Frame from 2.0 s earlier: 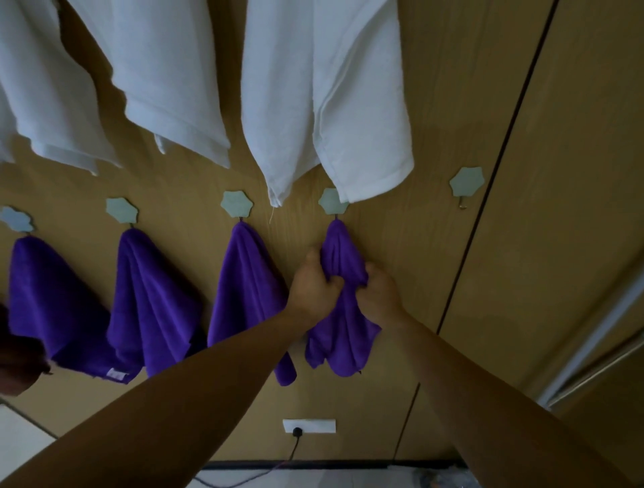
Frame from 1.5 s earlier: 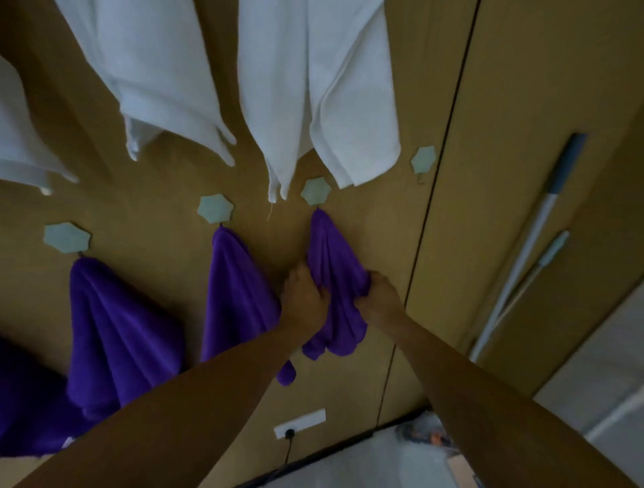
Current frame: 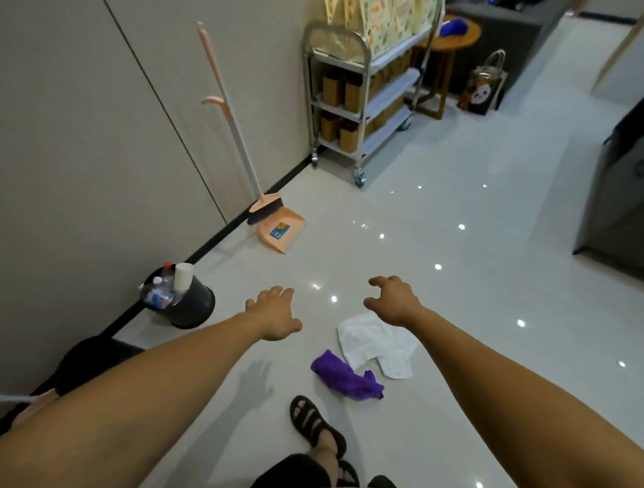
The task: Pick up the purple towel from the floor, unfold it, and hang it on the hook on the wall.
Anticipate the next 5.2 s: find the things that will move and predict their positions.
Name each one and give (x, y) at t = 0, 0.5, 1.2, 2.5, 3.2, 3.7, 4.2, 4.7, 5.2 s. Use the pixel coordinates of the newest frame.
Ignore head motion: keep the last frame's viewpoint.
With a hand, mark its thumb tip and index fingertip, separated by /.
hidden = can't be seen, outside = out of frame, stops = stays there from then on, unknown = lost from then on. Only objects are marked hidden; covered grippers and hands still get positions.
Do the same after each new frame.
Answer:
purple towel: (346, 377) (346, 377) (352, 376) (243, 252) (74, 315) outside outside outside outside
left hand: (299, 320)/(289, 285) (339, 333)/(328, 321) (349, 365)/(345, 358) (223, 226)/(211, 238) outside outside outside outside unknown
right hand: (365, 301)/(371, 281) (374, 324)/(376, 319) (364, 376)/(369, 376) (263, 176)/(245, 165) (103, 178)/(89, 175) outside outside outside outside

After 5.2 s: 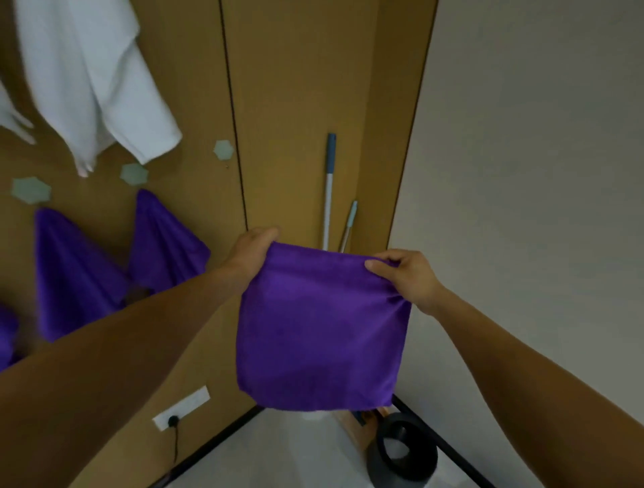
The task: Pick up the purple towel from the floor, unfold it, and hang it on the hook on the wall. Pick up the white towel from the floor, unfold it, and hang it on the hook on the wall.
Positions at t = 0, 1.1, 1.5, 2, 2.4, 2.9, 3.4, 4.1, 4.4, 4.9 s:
purple towel: (322, 327) (237, 231) (230, 234) (237, 237) (230, 242) (235, 249) (250, 244) (250, 244) hidden hidden
left hand: (284, 231)/(278, 247) (217, 157)/(210, 157) (212, 166)/(201, 169) (228, 191)/(216, 180) (244, 199)/(229, 183) (232, 223)/(232, 219) (254, 282)/(249, 272) (401, 406)/(402, 378) outside unknown
right hand: (364, 265)/(366, 264) (243, 155)/(244, 157) (234, 163)/(237, 166) (243, 172)/(246, 171) (239, 203)/(233, 187) (250, 218)/(243, 215) (268, 270)/(276, 260) (435, 435)/(461, 425) outside unknown

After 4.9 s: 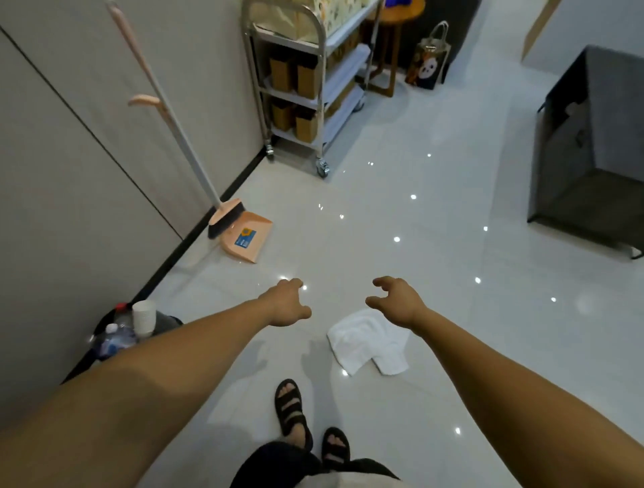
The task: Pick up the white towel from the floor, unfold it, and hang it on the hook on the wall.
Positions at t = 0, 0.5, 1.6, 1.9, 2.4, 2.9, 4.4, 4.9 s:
white towel: (368, 341) (368, 341) (369, 337) (365, 333) (326, 274) (231, 215) outside outside
left hand: (309, 310)/(299, 281) (355, 323)/(344, 310) (350, 347)/(345, 343) (354, 324)/(349, 311) (330, 238)/(322, 238) (160, 114)/(144, 122) outside unknown
right hand: (367, 302)/(374, 283) (388, 322)/(392, 316) (373, 348)/(373, 355) (373, 320)/(379, 323) (340, 218)/(352, 225) (251, 153)/(242, 173) outside unknown

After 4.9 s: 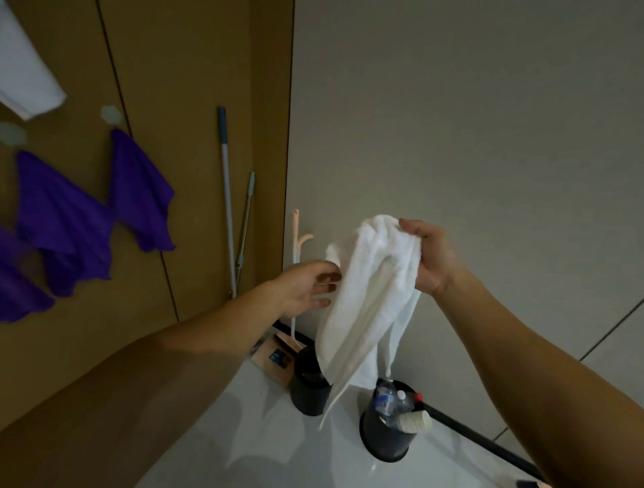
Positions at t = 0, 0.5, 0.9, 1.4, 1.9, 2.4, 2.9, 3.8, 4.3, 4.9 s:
white towel: (370, 302) (312, 295) (272, 277) (250, 267) (226, 290) (231, 259) (255, 234) (151, 127) (99, 1) (91, 26)
left hand: (339, 268)/(342, 273) (253, 249)/(259, 255) (181, 219)/(179, 215) (124, 226)/(120, 233) (82, 245)/(73, 246) (150, 232)/(128, 237) (173, 168)/(172, 176) (113, 25)/(100, 28) outside outside
right hand: (396, 227)/(369, 230) (345, 238)/(337, 244) (335, 235)/(335, 238) (307, 210)/(314, 220) (282, 207)/(281, 210) (274, 200)/(285, 200) (281, 166)/(278, 163) (157, 49)/(170, 63) outside outside

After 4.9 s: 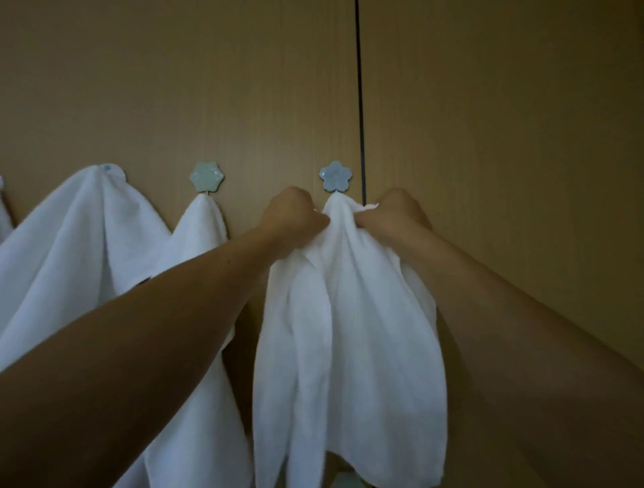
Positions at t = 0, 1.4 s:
white towel: (349, 347) (354, 371)
left hand: (320, 215)/(313, 218) (329, 258)/(328, 265)
right hand: (351, 218)/(367, 222) (327, 244)/(337, 260)

